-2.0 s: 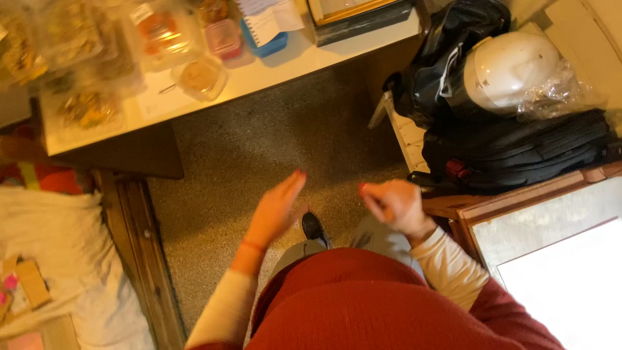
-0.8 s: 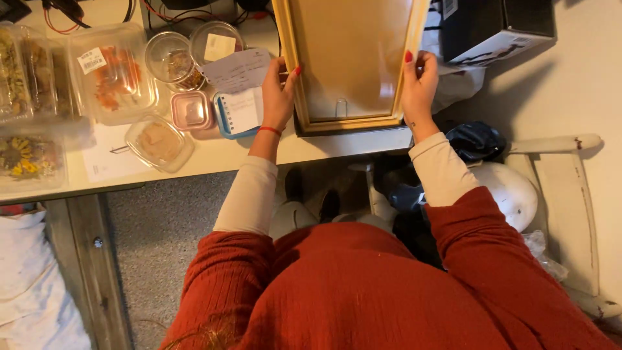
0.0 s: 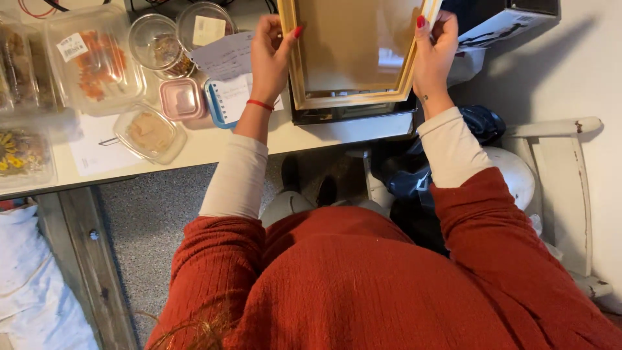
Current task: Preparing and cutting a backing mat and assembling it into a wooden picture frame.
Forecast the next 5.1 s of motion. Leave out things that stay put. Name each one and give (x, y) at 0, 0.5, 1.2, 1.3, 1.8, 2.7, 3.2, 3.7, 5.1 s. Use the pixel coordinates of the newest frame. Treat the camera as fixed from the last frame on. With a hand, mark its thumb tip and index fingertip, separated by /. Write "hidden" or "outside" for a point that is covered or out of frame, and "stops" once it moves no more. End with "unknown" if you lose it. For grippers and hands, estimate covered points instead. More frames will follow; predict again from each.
light wooden picture frame: (355, 44) (371, 54) (369, 210) (369, 234) outside outside outside outside outside
clear glass pane with metal clip: (355, 41) (373, 51) (371, 215) (371, 242) outside outside outside outside outside
brown backing board: (355, 41) (373, 51) (373, 214) (374, 240) outside outside outside outside outside
left hand: (296, 29)/(289, 21) outside (345, 185)/(347, 170) (350, 224)/(356, 207) outside outside outside outside outside
right hand: (421, 19)/(428, 18) (480, 4)/(482, 4) (423, 307)/(431, 293) (412, 345)/(424, 332) outside outside outside outside outside

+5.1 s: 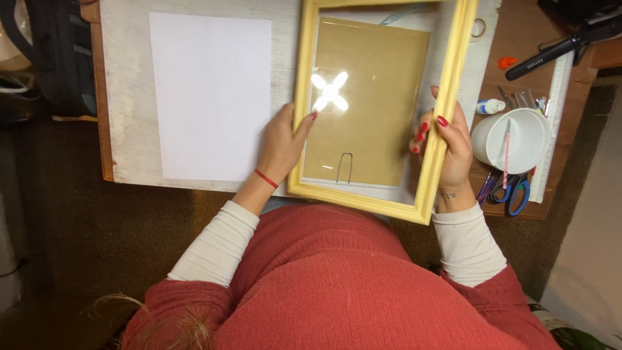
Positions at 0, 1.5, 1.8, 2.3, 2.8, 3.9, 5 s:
light wooden picture frame: (379, 97) (129, 104) (171, 82) (184, 88) (203, 104) stops
clear glass pane with metal clip: (364, 102) (364, 102) (364, 102) (353, 114) (358, 108) (294, 110) (99, 242)
left hand: (312, 116)/(300, 116) (111, 216)/(86, 169) (139, 177)/(128, 134) (149, 169)/(143, 142) (222, 143)/(216, 127) (248, 157)/(244, 120) (103, 324)/(100, 313)
right hand: (439, 118)/(434, 87) (279, 132)/(278, 104) (381, 155)/(395, 142) (341, 157)/(349, 153) (348, 158)/(354, 154) (398, 95)/(386, 90) (150, 220)/(138, 210)

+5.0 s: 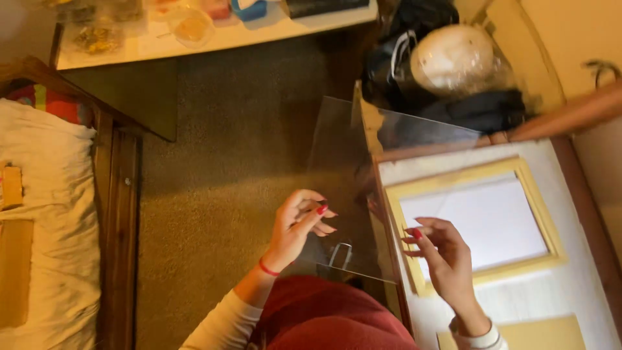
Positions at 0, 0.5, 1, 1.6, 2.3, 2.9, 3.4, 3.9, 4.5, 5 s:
clear glass pane with metal clip: (384, 190) outside outside outside outside hidden hidden hidden hidden hidden
left hand: (321, 209)/(323, 200) outside outside outside outside outside (306, 134)/(304, 138) (299, 310)/(296, 313) (452, 323)/(466, 324) (437, 198)/(458, 185)
right hand: (425, 234)/(425, 220) outside outside outside outside outside (491, 197)/(489, 212) outside outside (463, 298)/(486, 303)

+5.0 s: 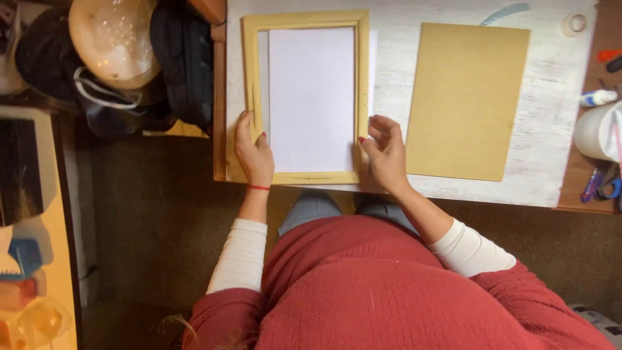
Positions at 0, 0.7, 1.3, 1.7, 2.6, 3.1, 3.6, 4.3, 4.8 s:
light wooden picture frame: (306, 97) (296, 106) (267, 123) (255, 119) (270, 118) (275, 122) (287, 118) (285, 123) (282, 110)
white paper sheet: (316, 100) (316, 100) (317, 104) (322, 107) (456, 113) (457, 106) (466, 105) (464, 111) (463, 116)
left hand: (260, 135)/(248, 113) (246, 141)/(249, 132) (237, 126)/(256, 129) (219, 128)/(239, 130) (233, 131)/(246, 135) (244, 125)/(245, 130) (257, 122)/(245, 119) (256, 122)/(242, 120) (431, 112)/(423, 82)
right hand: (364, 143)/(374, 120) (373, 144)/(374, 113) (366, 70)/(382, 39) (351, 76)/(369, 29) (519, 45)/(521, 46) (519, 44)/(531, 41) (526, 44)/(529, 32) unknown

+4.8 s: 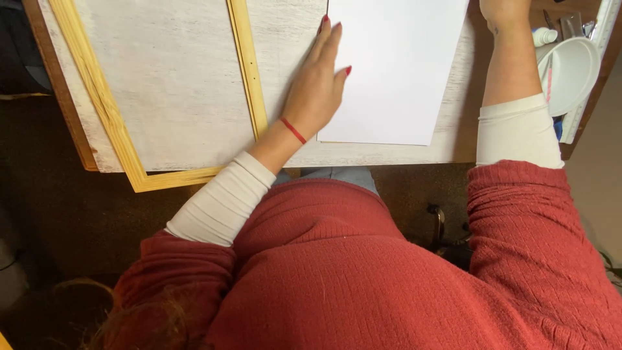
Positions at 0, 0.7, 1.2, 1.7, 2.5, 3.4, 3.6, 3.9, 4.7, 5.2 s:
light wooden picture frame: (160, 73) (160, 73) (160, 73) (160, 73) (160, 73) (160, 73) (160, 73) (160, 73) (160, 73) (196, 75)
brown backing board: (384, 49) (384, 49) (390, 73) (409, 169) (191, 132) (191, 130) (191, 129) (178, 128) (105, 163) (113, 158)
white paper sheet: (391, 66) (393, 53) (399, 74) (404, 185) (173, 156) (175, 153) (174, 148) (164, 152) (98, 186) (127, 160)
blue patterned tape strip: outside outside outside outside outside outside outside outside (475, 44) (468, 58)
left hand: (347, 69)/(334, 26) (351, 80)/(331, 36) (366, 56)/(345, 31) (308, 177)/(315, 176) (109, 148)/(110, 130) (122, 155)/(120, 138) (119, 150)/(115, 141) (112, 154)/(112, 123) (22, 176)/(29, 148) (25, 138)/(38, 108)

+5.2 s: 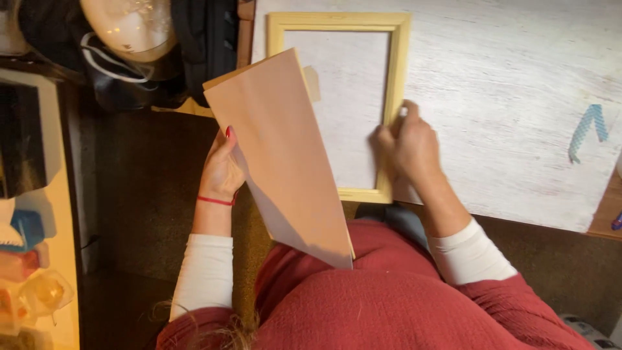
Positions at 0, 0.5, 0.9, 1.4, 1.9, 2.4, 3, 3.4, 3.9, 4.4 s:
light wooden picture frame: (338, 107) (539, 146) (544, 140) (554, 140) stops
brown backing board: (280, 156) (313, 120) (343, 129) (358, 129) (344, 125) (315, 66) (325, 91) (322, 102) (323, 105) (409, 105)
white paper sheet: (282, 160) (315, 125) (343, 134) (360, 135) (346, 132) (313, 70) (328, 94) (324, 104) (326, 106) (413, 105)
blue patterned tape strip: (589, 126) (589, 126) (589, 126) (589, 126) (589, 126) (589, 126) (589, 126) (589, 126) (575, 121) (526, 168)
small white paper scrap: (311, 84) (311, 84) hidden hidden hidden (481, 132) outside (578, 141) (578, 133) (509, 157)
left hand: (230, 129)/(239, 111) (247, 105)/(254, 92) (270, 108)/(282, 94) (288, 107)/(297, 94) (285, 108)/(291, 98) (260, 66)/(278, 44) (283, 65)/(286, 62) (283, 71)/(287, 72) (290, 75)/(270, 92) (549, 162)/(563, 131)
right hand: (386, 128)/(406, 105) (590, 168)/(596, 162) (601, 164)/(618, 166) (478, 68)/(463, 71) (448, 73)/(435, 84) (531, 138)/(519, 132) outside (588, 143)/(602, 144) (582, 142)/outside (569, 172)/(583, 157)

